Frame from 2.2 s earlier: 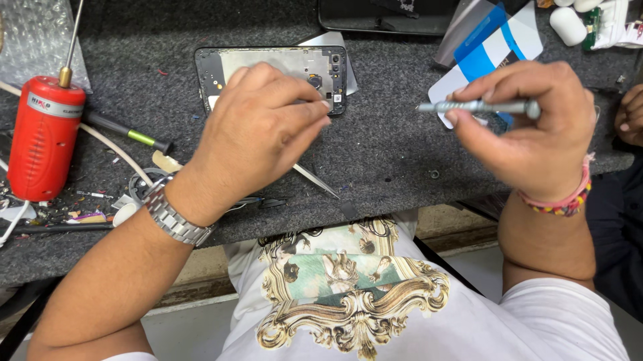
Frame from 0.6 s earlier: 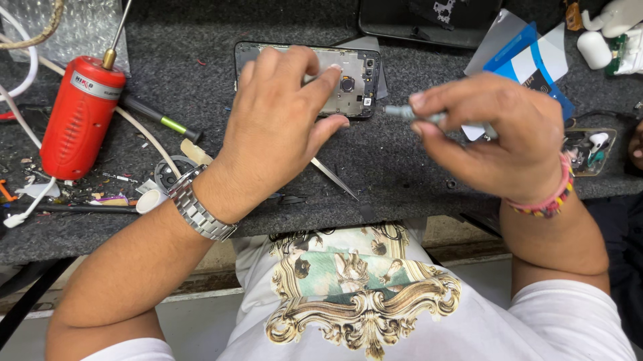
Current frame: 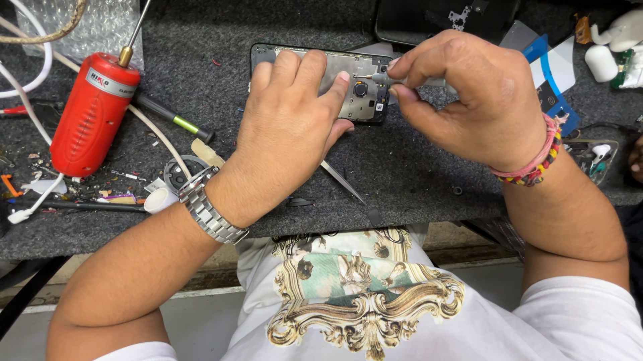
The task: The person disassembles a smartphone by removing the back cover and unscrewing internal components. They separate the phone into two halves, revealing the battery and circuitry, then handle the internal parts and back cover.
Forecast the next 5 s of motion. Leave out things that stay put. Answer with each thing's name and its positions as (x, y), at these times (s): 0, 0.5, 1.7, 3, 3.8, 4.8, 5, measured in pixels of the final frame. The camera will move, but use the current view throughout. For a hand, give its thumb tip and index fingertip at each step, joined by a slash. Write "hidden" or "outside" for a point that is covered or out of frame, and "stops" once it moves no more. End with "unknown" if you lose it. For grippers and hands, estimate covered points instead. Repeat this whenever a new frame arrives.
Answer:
black smartphone without back cover: (320, 84) (317, 86) (316, 95) (321, 98) stops
silver-blue precision screwdriver: (412, 81) hidden (373, 94) (469, 148) (405, 180) (440, 201) (440, 203)
left hand: (347, 132)/(343, 75) (346, 131)/(345, 78) (344, 141)/(343, 91) (354, 142)/(354, 88) (333, 197)/(321, 186) (366, 201)/(366, 193) (365, 200)/(363, 191)
right hand: (397, 86)/(417, 86) (380, 95)/(391, 85) (367, 107)/(376, 83) (455, 148)/(482, 117) (403, 184)/(428, 164) (430, 205)/(471, 193) (429, 203)/(471, 194)

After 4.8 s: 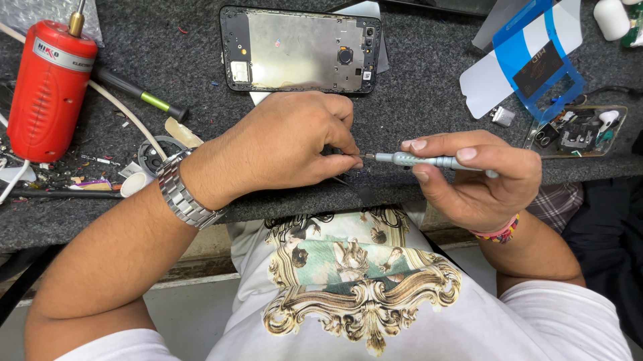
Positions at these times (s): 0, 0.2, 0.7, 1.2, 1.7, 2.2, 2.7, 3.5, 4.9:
black smartphone without back cover: (299, 51) (299, 51) (299, 51) (299, 51) (299, 51) (294, 45) (297, 43) (299, 41) (392, 85)
silver-blue precision screwdriver: (432, 161) (433, 163) (433, 166) (429, 165) (438, 121) (424, 80) (418, 83) (395, 76) (435, 32)
left hand: (351, 167)/(351, 158) (350, 165)/(348, 156) (348, 166)/(348, 157) (348, 165)/(346, 156) (334, 134)/(341, 93) (325, 107)/(327, 73) (340, 109)/(353, 74) (344, 109)/(348, 79) (414, 70)/(408, 27)
right hand: (422, 168)/(467, 148) (420, 166)/(467, 149) (420, 171)/(462, 154) (413, 169)/(454, 154) (419, 122)/(455, 108) (402, 79)/(435, 60) (402, 80)/(432, 68) (398, 82)/(409, 63) (436, 72)/(420, 51)

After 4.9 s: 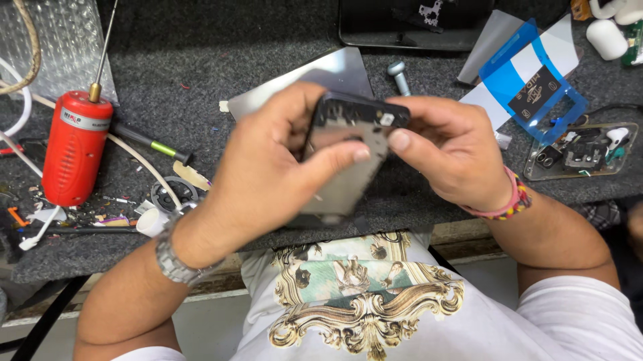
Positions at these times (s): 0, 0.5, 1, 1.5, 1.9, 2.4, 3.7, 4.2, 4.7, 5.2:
black smartphone without back cover: (349, 157) (367, 146) (378, 132) (372, 151) (374, 158) (384, 143) (382, 186) (386, 199) (368, 161) (371, 169)
left hand: (361, 152)/(354, 112) (377, 155)/(362, 126) (387, 157)/(376, 119) (351, 136)/(376, 130) (320, 98)/(411, 142) (389, 196)/(388, 119) (378, 250)/(401, 155) (379, 261)/(407, 165) (382, 209)/(371, 147) (383, 212)/(372, 161)
right hand: (395, 138)/(381, 117) (397, 135)/(387, 114) (402, 136)/(394, 122) (415, 138)/(417, 102) (427, 140)/(432, 93) (423, 141)/(469, 114) (410, 185)/(457, 184) (414, 193)/(467, 187) (384, 187)/(451, 180) (395, 190)/(456, 190)

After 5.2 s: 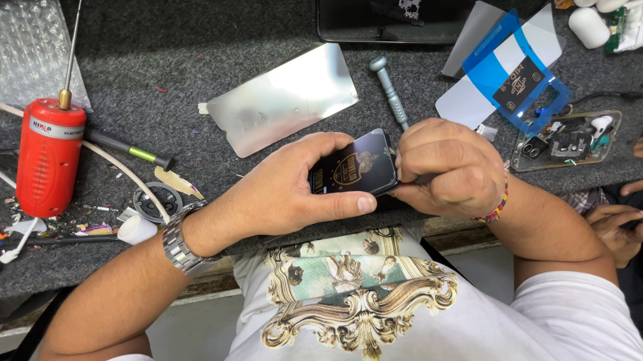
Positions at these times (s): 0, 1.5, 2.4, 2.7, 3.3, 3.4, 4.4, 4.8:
black smartphone without back cover: (352, 168) (308, 198) (302, 137) (310, 129) (318, 134) (321, 138) (325, 150) (321, 157)
silver-blue precision screwdriver: (393, 98) (393, 98) (467, 92) (452, 98) (427, 114) (430, 108) (431, 118) (423, 118)
left hand: (366, 210)/(355, 159) (341, 153)/(358, 180) (279, 74)/(356, 115) (289, 64)/(362, 107) (304, 75)/(369, 113) (310, 78)/(371, 117) (326, 101)/(361, 121) (323, 107)/(358, 126)
right hand: (378, 188)/(434, 187) (345, 184)/(364, 178) (470, 75)/(486, 68) (462, 93)/(488, 81) (427, 117)/(458, 105) (433, 112)/(465, 101) (423, 138)/(440, 104) (420, 125)/(430, 107)

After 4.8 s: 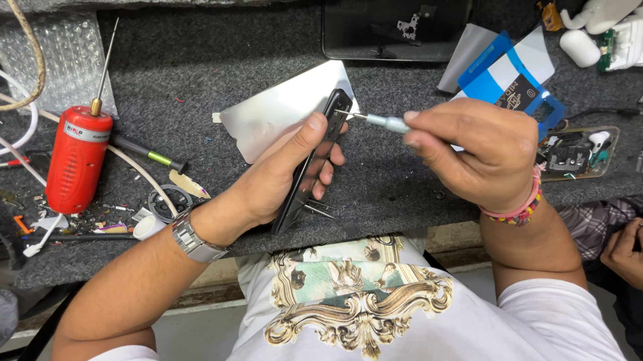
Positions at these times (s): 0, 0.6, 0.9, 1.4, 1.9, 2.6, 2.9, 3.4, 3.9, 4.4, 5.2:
black smartphone without back cover: (311, 162) (312, 160) (310, 160) (310, 157) (308, 153) (307, 150) (304, 149) (304, 148) (305, 151) stops
silver-blue precision screwdriver: (407, 126) (405, 129) (412, 132) (404, 119) (396, 143) (383, 139) (382, 139) (386, 142) (387, 141) (384, 143) (383, 145)
left hand: (312, 115)/(349, 135) (312, 113)/(350, 132) (310, 113)/(348, 134) (306, 106)/(347, 132) (293, 97)/(351, 127) (288, 98)/(348, 118) (284, 96)/(345, 117) (283, 98)/(345, 117) (286, 98)/(344, 119) (301, 107)/(346, 122) (298, 110)/(340, 119)
right hand: (403, 133)/(411, 116) (398, 142)/(411, 122) (389, 162)/(411, 116) (398, 131)/(409, 119) (388, 147)/(401, 138) (384, 148)/(387, 142) (379, 152)/(382, 132) (379, 153)/(387, 128) (383, 150)/(386, 129) (385, 144)/(391, 138) (381, 158)/(374, 126)

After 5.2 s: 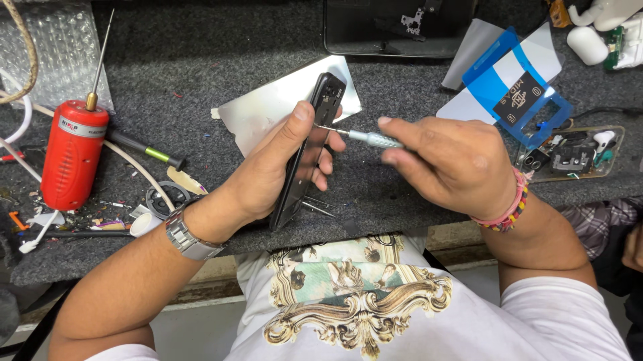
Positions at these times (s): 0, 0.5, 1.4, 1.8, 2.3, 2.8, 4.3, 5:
black smartphone without back cover: (307, 152) (307, 153) (308, 155) (308, 124) (295, 122) (295, 144) (309, 156) (307, 123)
left hand: (301, 106)/(343, 116) (297, 107)/(342, 118) (298, 110)/(342, 123) (339, 163)/(319, 82) (321, 154)/(302, 76) (284, 104)/(339, 107) (307, 120)/(342, 124) (338, 156)/(324, 87)
right hand: (385, 156)/(379, 123) (379, 165)/(381, 123) (375, 159)/(382, 129) (388, 143)/(389, 122) (390, 154)/(383, 124) (399, 142)/(406, 132) (377, 157)/(375, 141) (392, 144)/(390, 130)

